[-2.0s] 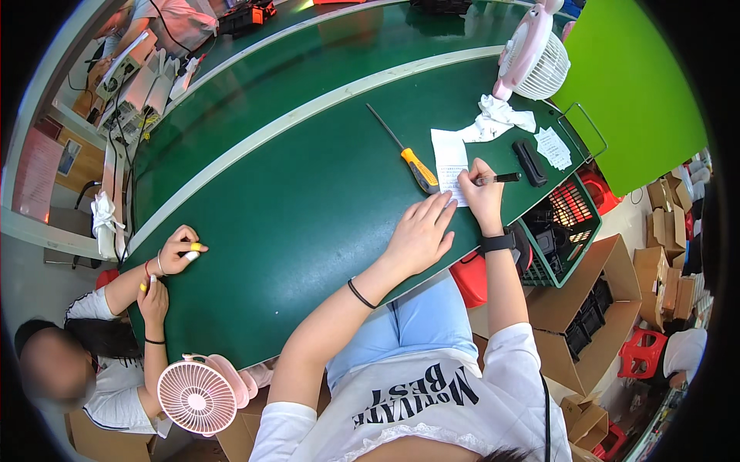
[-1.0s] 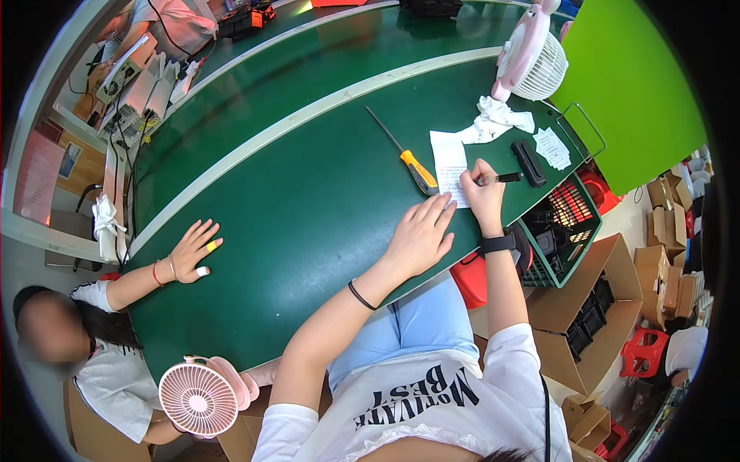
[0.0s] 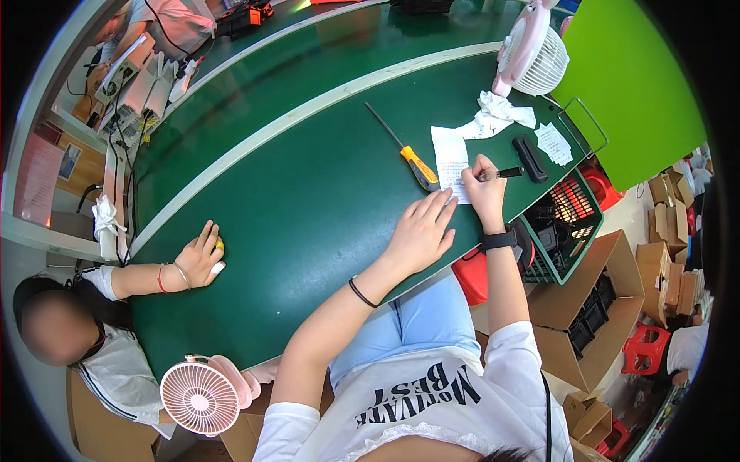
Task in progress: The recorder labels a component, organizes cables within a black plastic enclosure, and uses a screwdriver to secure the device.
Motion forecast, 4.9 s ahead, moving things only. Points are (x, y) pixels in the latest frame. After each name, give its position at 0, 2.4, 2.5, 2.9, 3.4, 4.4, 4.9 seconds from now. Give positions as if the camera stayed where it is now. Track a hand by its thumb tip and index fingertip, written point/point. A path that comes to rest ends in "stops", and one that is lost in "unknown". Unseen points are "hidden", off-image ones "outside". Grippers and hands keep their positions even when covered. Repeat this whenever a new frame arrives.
right hand: (467, 169)/(477, 176) (473, 166)/(481, 175) (473, 166)/(482, 175) (475, 165)/(483, 174) (476, 165)/(483, 174) (478, 159)/(486, 175) (463, 160)/(473, 177)

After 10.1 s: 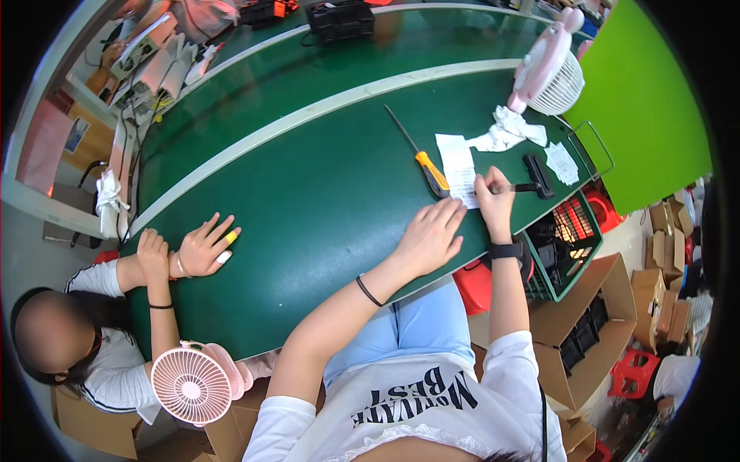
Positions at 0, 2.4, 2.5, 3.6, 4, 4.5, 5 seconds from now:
black pen: (512, 188) (511, 190) (512, 191) (464, 170) (466, 155) (468, 164) (472, 184)
black plastic case with hinged lid: (340, 20) (340, 20) (340, 20) (340, 20) (340, 20) outside (243, 138)
red wire with white connector: hidden hidden hidden hidden hidden (268, 56) (288, 104)
left hand: (459, 238)/(462, 206) (460, 241)/(463, 211) (460, 241)/(463, 211) (318, 113)/(315, 97) (289, 82)/(270, 63) (295, 79)/(290, 98) (320, 161)/(311, 175)
right hand: (476, 175)/(485, 187) (475, 179)/(486, 191) (475, 178)/(486, 190) (480, 184)/(479, 166) (484, 188)/(482, 174) (483, 185)/(481, 171) (485, 170)/(480, 163)

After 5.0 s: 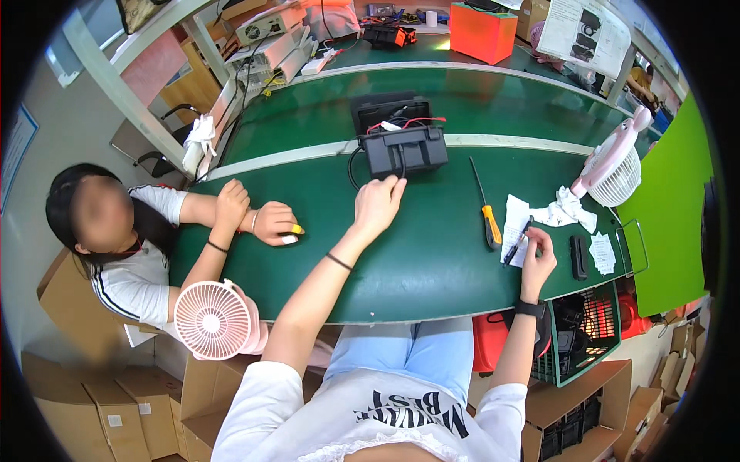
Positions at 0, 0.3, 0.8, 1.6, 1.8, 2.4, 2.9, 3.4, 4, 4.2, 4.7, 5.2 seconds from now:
black plastic case with hinged lid: (400, 137) (412, 215) (420, 277) (423, 275) (421, 277) (435, 272) (432, 273) (431, 279) (431, 281) (427, 282) stops
coiled black power cord: (399, 115) (408, 204) (423, 270) (420, 282) (409, 282) (364, 194) stops
red wire with white connector: (392, 126) (406, 213) (408, 291) (409, 310) (410, 320) (414, 316) (381, 334) (381, 352) (383, 358) (382, 357) (379, 351) (401, 338)
left hand: (403, 182)/(391, 192) (395, 275)/(389, 270) (364, 323)/(367, 318) (412, 289)/(418, 259) (393, 286)/(389, 258) (356, 228)/(341, 198) (373, 346)/(386, 347) (378, 352)/(364, 328) (354, 352)/(361, 344) (366, 364)/(379, 363) (368, 350)/(384, 354) (377, 332)/(381, 322)
right hand: (534, 237)/(532, 230) (536, 237)/(534, 231) (466, 291)/(485, 253) (472, 269)/(485, 247) (467, 267)/(477, 247) (479, 277)/(500, 250) (481, 276)/(505, 243) (487, 270)/(501, 252) (485, 268)/(496, 249) stops

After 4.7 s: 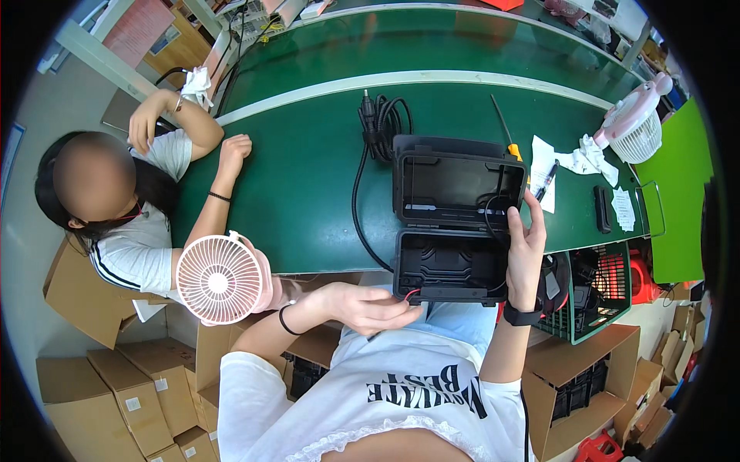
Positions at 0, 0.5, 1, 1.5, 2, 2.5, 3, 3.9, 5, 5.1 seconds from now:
red wire with white connector: (406, 300) (433, 284) (443, 274) (448, 269) (437, 274) (438, 272) (435, 271) (432, 275) stops
left hand: (394, 299)/(412, 303) (405, 279)/(411, 266) (406, 286)/(425, 268) (457, 315)/(476, 273) (457, 296)/(505, 286) (453, 296)/(476, 276) (460, 298)/(480, 272) (418, 312)/(417, 286) (420, 312)/(410, 296) (420, 312)/(411, 296)
right hand: (511, 209)/(520, 187) (510, 210)/(520, 187) (539, 207)/(518, 188) (546, 208)/(516, 187) (533, 207)/(514, 190) (520, 204)/(508, 187) (506, 213)/(506, 186) stops

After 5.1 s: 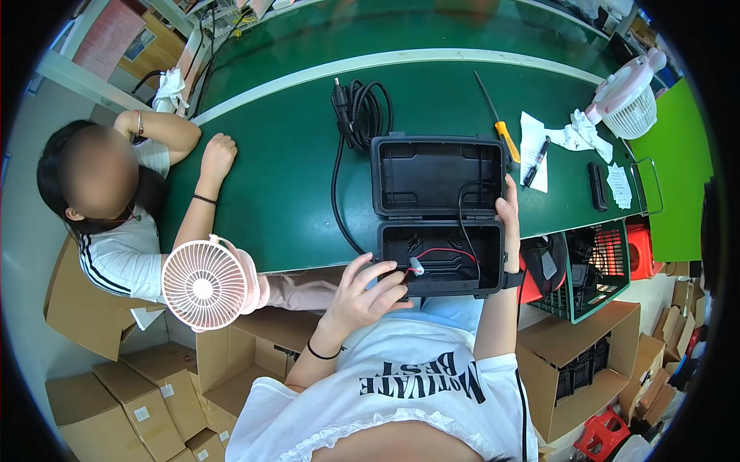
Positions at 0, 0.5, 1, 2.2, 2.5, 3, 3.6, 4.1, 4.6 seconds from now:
black plastic case with hinged lid: (439, 215) (442, 209) (442, 205) (450, 201) (446, 194) (447, 191) (447, 191) (448, 191) (447, 182)
red wire with white connector: (417, 264) (416, 262) (412, 259) (422, 225) hidden hidden hidden hidden hidden
left hand: (411, 302)/(401, 287) (407, 296)/(400, 277) (402, 297)/(394, 274) (412, 252)/(394, 239) (414, 226)/(380, 212) (411, 226)/(405, 205) (409, 216)/(395, 201) (411, 212)/(399, 192) (411, 204)/(399, 177)
right hand: (498, 197)/(498, 171) (499, 196)/(504, 169) (490, 212)/(524, 151) (528, 216)/(526, 178) (511, 208)/(510, 175) (508, 208)/(511, 178) (518, 213)/(521, 190) (514, 222)/(512, 195) (479, 220)/(492, 198)

